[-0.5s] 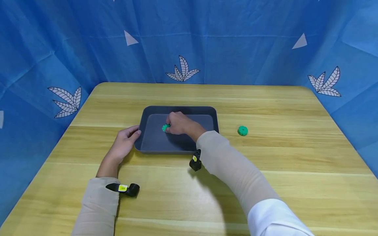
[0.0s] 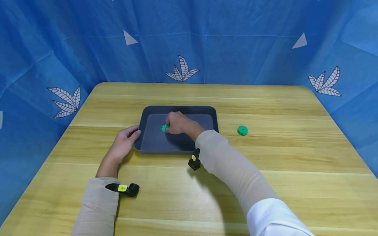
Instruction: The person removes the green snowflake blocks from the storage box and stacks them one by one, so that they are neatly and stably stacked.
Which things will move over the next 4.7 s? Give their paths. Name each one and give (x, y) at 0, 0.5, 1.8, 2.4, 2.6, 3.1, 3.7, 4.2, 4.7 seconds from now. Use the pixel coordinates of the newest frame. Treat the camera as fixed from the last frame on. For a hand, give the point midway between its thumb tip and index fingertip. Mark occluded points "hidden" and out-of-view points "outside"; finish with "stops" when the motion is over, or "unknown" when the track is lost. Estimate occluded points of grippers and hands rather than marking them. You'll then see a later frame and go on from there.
green snowflake block: (165, 128) (165, 127) (176, 124) (180, 124) (182, 123) (191, 121) (200, 119) (207, 115) (216, 116)
right hand: (170, 128) (170, 128) (182, 125) (186, 126) (188, 126) (197, 123) (205, 122) (210, 117) (219, 117)

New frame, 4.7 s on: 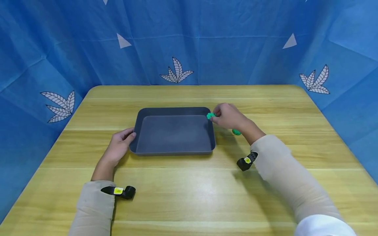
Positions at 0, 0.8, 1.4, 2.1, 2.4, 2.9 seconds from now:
green snowflake block: (211, 116) (231, 120) (237, 126) stops
right hand: (213, 117) (233, 120) (239, 125) (240, 127) stops

